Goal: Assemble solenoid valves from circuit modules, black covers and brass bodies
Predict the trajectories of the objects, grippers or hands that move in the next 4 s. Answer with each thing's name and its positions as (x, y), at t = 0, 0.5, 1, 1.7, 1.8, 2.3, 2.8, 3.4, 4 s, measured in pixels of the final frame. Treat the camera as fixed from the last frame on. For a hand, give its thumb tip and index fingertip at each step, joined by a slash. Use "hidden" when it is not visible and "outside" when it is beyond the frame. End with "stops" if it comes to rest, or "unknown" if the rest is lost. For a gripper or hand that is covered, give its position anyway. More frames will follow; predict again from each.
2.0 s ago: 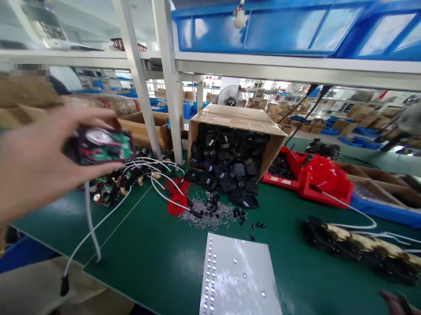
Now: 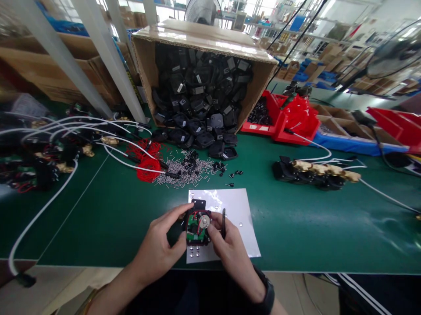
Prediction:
black valve module with circuit board, brass body and white cable: (198, 226) (197, 228) (200, 229) (201, 234) (201, 232) (198, 230) (178, 252) (185, 241) (185, 241)
black tweezers: (224, 223) (222, 219) (218, 207) (194, 228) (194, 227) (195, 200) (240, 222) (226, 211) (226, 212)
left hand: (184, 229)/(193, 206) (190, 215)/(193, 215) (195, 217)/(196, 219) (197, 218)/(199, 218) (196, 218)/(198, 217) (205, 251)/(200, 209) (177, 275)/(188, 239) (190, 257)/(195, 235) (192, 252)/(194, 235)
right hand: (207, 222)/(202, 220) (208, 222)/(205, 225) (206, 214)/(205, 217) (206, 210)/(202, 216) (204, 210)/(195, 213) (196, 208)/(197, 203) (249, 204)/(224, 216) (210, 205)/(209, 209) (211, 206)/(208, 210)

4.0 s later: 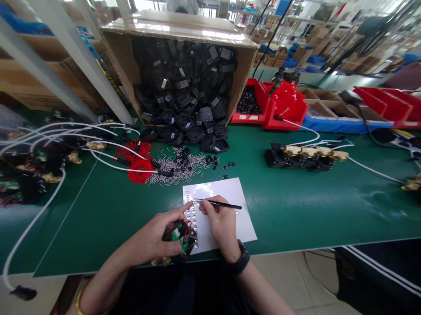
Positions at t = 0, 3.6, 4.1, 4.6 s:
black valve module with circuit board, brass body and white cable: (180, 236) hidden hidden (209, 201)
black tweezers: (220, 204) (308, 223) (320, 216) (269, 219)
right hand: (205, 200)/(203, 204) (300, 214)/(290, 212) (314, 210)/(303, 208) (279, 226)/(272, 223)

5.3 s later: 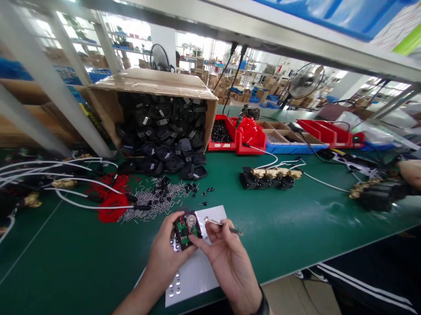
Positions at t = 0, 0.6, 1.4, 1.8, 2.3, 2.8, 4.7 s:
black valve module with circuit board, brass body and white cable: (187, 229) (185, 229) (181, 242) (180, 243) (179, 242) (179, 242) (211, 242)
black tweezers: (225, 227) (224, 225) (214, 240) (213, 241) (210, 241) (211, 239) hidden
small round silver sticker: (207, 219) (202, 217) (181, 247) (179, 247) (174, 249) (176, 246) hidden
left hand: (193, 238)/(183, 214) (190, 238)/(189, 224) (189, 259)/(175, 227) (189, 261)/(175, 228) (189, 260)/(173, 228) (189, 259)/(171, 227) (218, 256)/(217, 225)
right hand: (226, 224)/(226, 224) (224, 223)/(224, 223) (209, 236)/(211, 238) (203, 239)/(206, 239) (199, 239)/(201, 239) (200, 237)/(202, 237) (249, 219)/(232, 219)

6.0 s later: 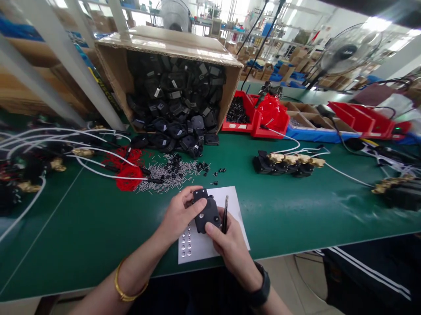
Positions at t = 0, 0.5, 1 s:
left hand: (204, 198)/(203, 188) (203, 195)/(203, 189) (191, 192)/(200, 184)

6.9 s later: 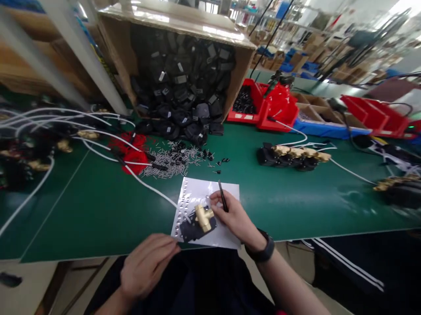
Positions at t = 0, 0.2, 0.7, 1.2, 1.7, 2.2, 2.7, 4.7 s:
black valve module with circuit board, brass body and white cable: (198, 224) (197, 227) (199, 213) (204, 217) (200, 210) (204, 207) (203, 208) (209, 211)
black tweezers: (223, 198) (222, 199) (231, 214) (234, 198) (230, 215) (229, 199) (224, 209) (222, 223)
left hand: (175, 252)/(179, 253) (185, 255)/(187, 256) (177, 218)/(180, 218) (188, 242)/(193, 239) (189, 221)/(190, 222) (192, 210)/(193, 213) (191, 209)/(193, 213) (223, 151)/(210, 132)
right hand: (214, 206)/(213, 202) (208, 208)/(207, 207) (219, 213)/(218, 211) (217, 202)/(215, 199) (220, 212)/(219, 213) (218, 202)/(215, 201) (221, 208)/(213, 206) (211, 230)/(218, 205)

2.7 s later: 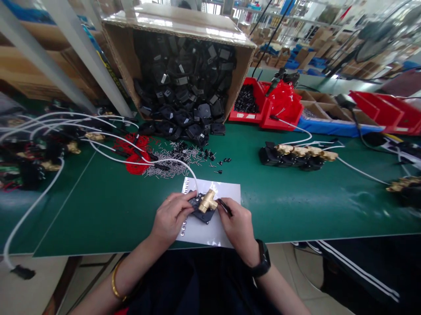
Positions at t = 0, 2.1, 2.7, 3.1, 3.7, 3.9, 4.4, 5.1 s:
black valve module with circuit board, brass body and white cable: (203, 207) (209, 209) (334, 194) (303, 208) (273, 205) (273, 205) (274, 203) (283, 200)
black tweezers: (225, 207) (223, 221) (354, 210) (315, 220) (281, 217) (280, 216) (278, 212) (289, 208)
left hand: (192, 207)/(193, 211) (220, 149)/(207, 130) (252, 155)/(252, 158) (193, 213)/(193, 210) (253, 188)/(254, 188) (257, 191)/(258, 188) (255, 201)/(254, 204) (189, 156)/(189, 161)
right hand: (221, 206)/(214, 204) (212, 228)/(218, 203) (320, 199)/(332, 199) (290, 214)/(306, 216) (267, 214)/(281, 210) (269, 214)/(281, 210) (268, 213)/(283, 207) (277, 206)/(291, 203)

